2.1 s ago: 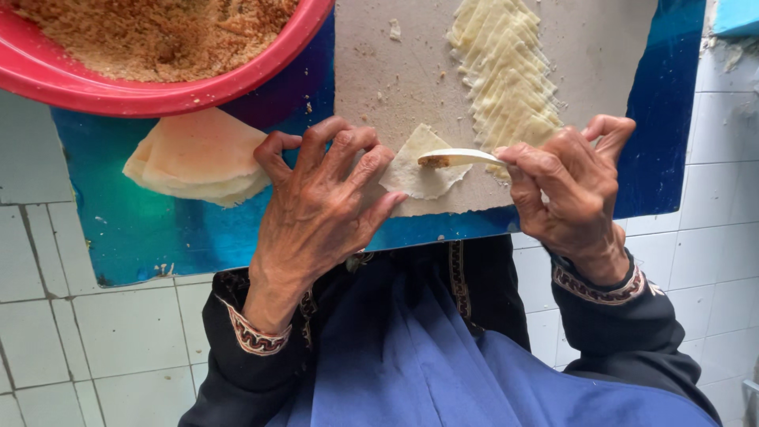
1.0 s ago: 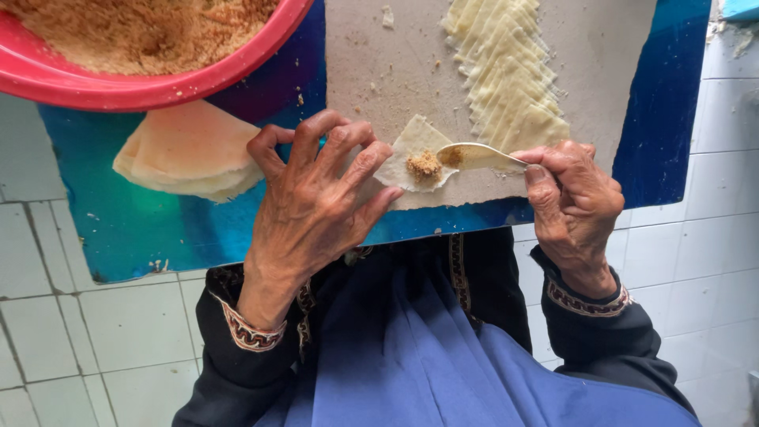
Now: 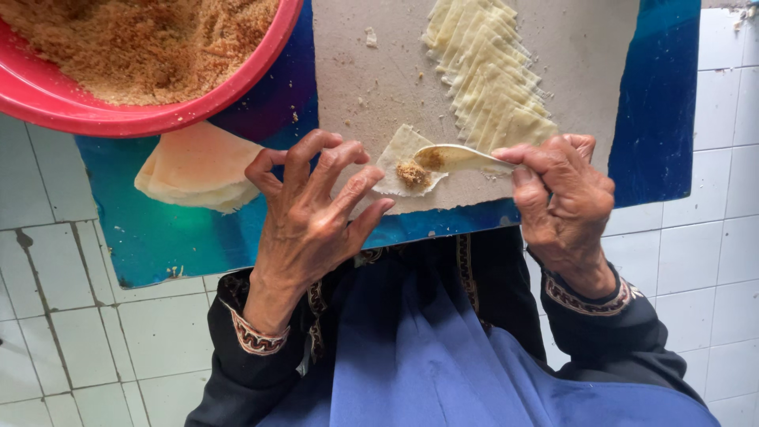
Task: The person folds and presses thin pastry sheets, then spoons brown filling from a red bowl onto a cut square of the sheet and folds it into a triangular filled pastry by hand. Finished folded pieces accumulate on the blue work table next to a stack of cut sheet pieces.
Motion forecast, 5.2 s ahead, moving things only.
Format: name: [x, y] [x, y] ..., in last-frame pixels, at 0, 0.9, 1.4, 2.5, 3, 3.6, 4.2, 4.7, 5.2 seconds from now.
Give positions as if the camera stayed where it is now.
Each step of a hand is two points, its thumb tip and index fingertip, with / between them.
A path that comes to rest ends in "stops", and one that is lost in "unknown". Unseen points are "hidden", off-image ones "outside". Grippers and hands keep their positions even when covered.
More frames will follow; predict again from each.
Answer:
white plastic spoon: [457, 158] outside stops
thin pastry wrapper: [406, 164] [406, 164] [412, 164] [407, 156] [405, 152] [408, 149] [408, 144] [410, 141] [405, 137]
left hand: [389, 199]/[378, 176] [377, 188]/[367, 165] [372, 181]/[368, 179] [390, 196]/[400, 185] [403, 203]/[394, 182] [395, 175]/[396, 169] [404, 189]/[408, 163] [405, 173]/[400, 162] [388, 166]/[400, 147]
right hand: [521, 166]/[504, 154] [442, 112]/[437, 81] [454, 162]/[450, 155] [429, 197]/[421, 175] [424, 194]/[412, 166] [422, 177]/[421, 165] [421, 165]/[424, 154] [417, 172]/[426, 154] [418, 159]/[419, 146]

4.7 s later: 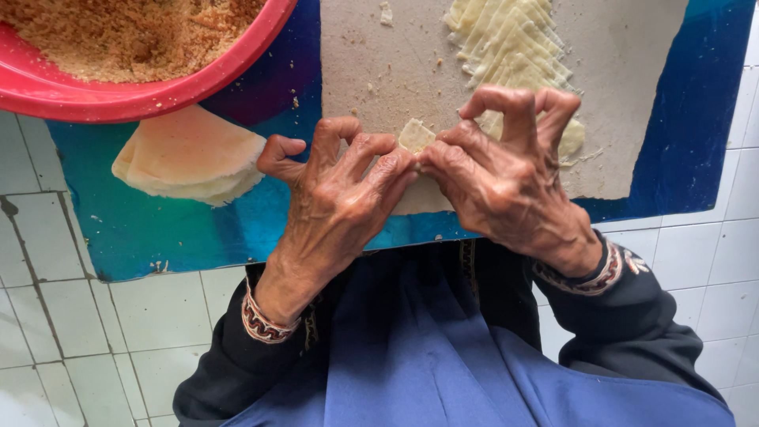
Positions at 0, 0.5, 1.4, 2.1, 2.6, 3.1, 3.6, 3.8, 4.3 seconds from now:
thin pastry wrapper: [416, 138] [411, 133] [414, 127] [415, 124] [430, 110] [425, 91] [292, 120] [299, 107] [299, 107]
left hand: [408, 170]/[404, 158] [390, 161]/[405, 142] [389, 154]/[394, 136] [375, 159]/[387, 113] [396, 156]/[399, 95] [378, 101]/[393, 75] [270, 159]/[265, 110] [395, 194]/[408, 160] [465, 192]/[494, 164]
right hand: [421, 169]/[433, 151] [424, 156]/[425, 142] [424, 147]/[427, 134] [430, 137]/[428, 114] [498, 131]/[491, 90] [610, 181]/[620, 160] [521, 175]/[534, 165] [527, 169]/[539, 172] [554, 153]/[562, 148]

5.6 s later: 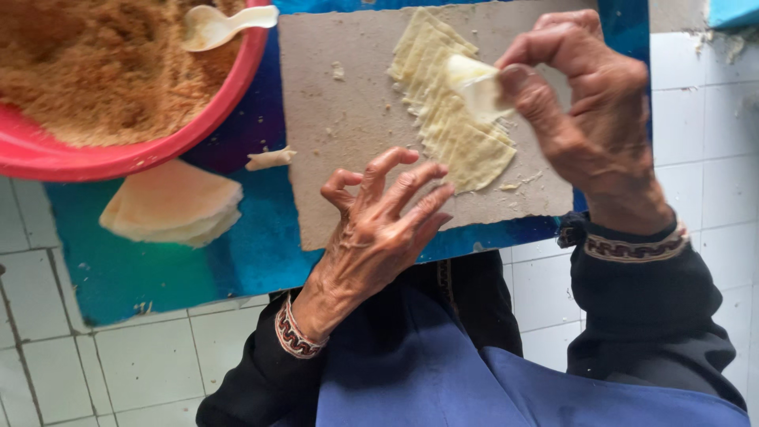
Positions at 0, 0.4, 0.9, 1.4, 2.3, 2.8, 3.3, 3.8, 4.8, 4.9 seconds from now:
white plastic spoon: [223, 26] [223, 26] [223, 26] [223, 26] [172, 16] [286, 48] [395, 192] [394, 206] [125, 93] [125, 93]
thin pastry wrapper: [478, 88] [369, 189] [375, 200] [363, 205] stops
left hand: [440, 217]/[444, 187] [334, 211]/[342, 202] [355, 234]/[349, 228] [354, 219]/[348, 215] [355, 219]/[349, 208] [354, 221]/[348, 208] [350, 229]/[341, 221] [349, 229]/[338, 222] [349, 229]/[336, 208] [349, 230]/[335, 207]
right hand: [494, 79]/[500, 64] [386, 226]/[381, 211] [410, 200]/[410, 188] outside outside [356, 1]/[340, 18] [433, 189]/[428, 173] [435, 202]/[423, 198] [310, 111]/[289, 77] [376, 146]/[374, 130]

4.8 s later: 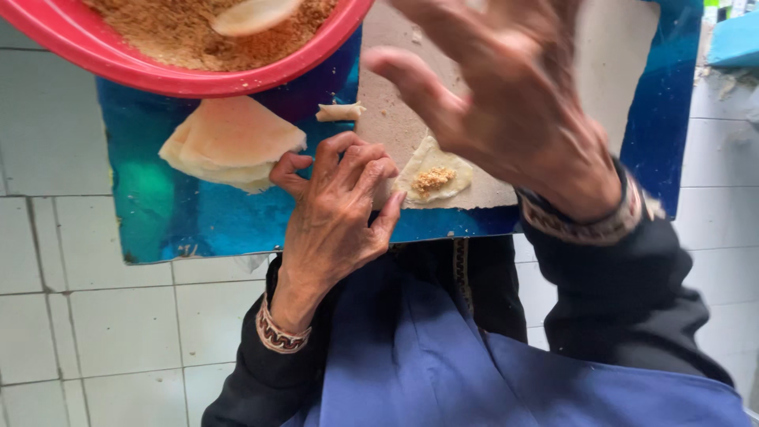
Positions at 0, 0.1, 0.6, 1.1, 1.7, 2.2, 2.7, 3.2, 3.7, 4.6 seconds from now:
thin pastry wrapper: [432, 174] [432, 174] [428, 179] [431, 176] [430, 173] [429, 169] [429, 163] [428, 156] stops
left hand: [398, 196]/[392, 173] [398, 197]/[392, 172] [390, 206]/[386, 189] [397, 194]/[398, 188] [411, 191]/[412, 186] [397, 195]/[410, 188] [407, 187]/[416, 175] [412, 172]/[413, 164] [402, 181]/[416, 167] [377, 177]/[402, 159]
right hand: [398, 67]/[390, 29] [452, 112]/[456, 95] [453, 188]/[468, 179] [453, 191]/[456, 180] [438, 199]/[451, 183] [427, 214]/[435, 184] [436, 189]/[440, 173] [433, 171]/[439, 156] [433, 183]/[435, 162] [443, 169]/[441, 159]

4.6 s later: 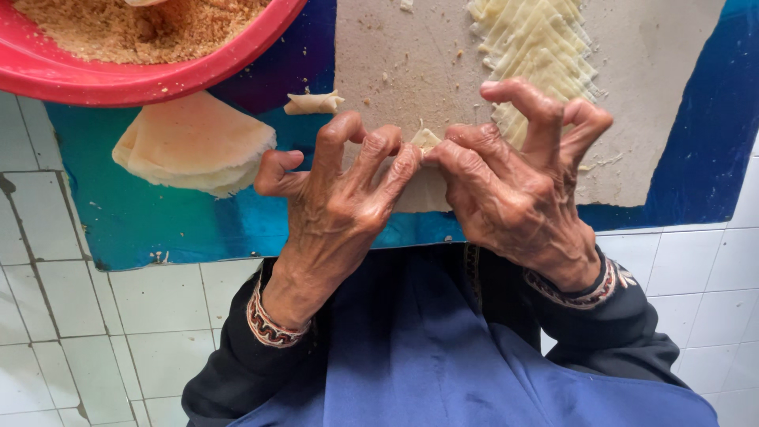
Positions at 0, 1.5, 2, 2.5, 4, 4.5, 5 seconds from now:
thin pastry wrapper: [426, 142] [436, 137] [437, 117] [437, 98] [331, 51] stops
thin pastry wrapper: hidden hidden hidden [544, 142] [569, 22] [430, 153] [424, 154]
left hand: [369, 169]/[396, 149] [395, 162]/[394, 120] [370, 146]/[397, 95] [377, 116]/[394, 88] [472, 189]/[501, 135] [384, 187]/[393, 184] [402, 178]/[401, 152]
right hand: [445, 159]/[442, 149] [447, 164]/[433, 133] [410, 145]/[428, 73] [548, 150]/[571, 122] [606, 30]/[604, 20] [444, 192]/[442, 176] outside

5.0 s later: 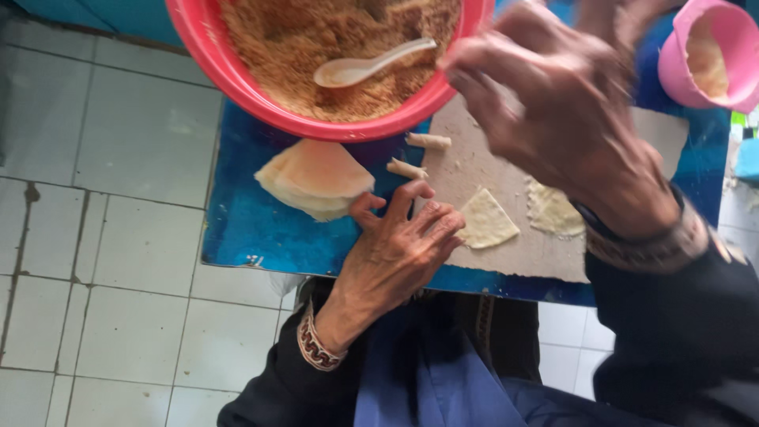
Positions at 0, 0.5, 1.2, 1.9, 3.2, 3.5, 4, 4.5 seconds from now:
white plastic spoon: [362, 68] [357, 65] [351, 35] [402, 49] [494, 228] [496, 229] [499, 227] [497, 239]
left hand: [452, 241]/[457, 221] [452, 238]/[458, 213] [456, 240]/[457, 211] [453, 239]/[453, 204] [444, 252]/[442, 220] stops
right hand: [469, 90]/[467, 81] [409, 42]/[417, 34] [393, 12]/[386, 5] [461, 23]/[445, 34] [522, 241]/[524, 227] [526, 243]/[528, 230] [527, 241]/[533, 228] [532, 244]/[534, 238]

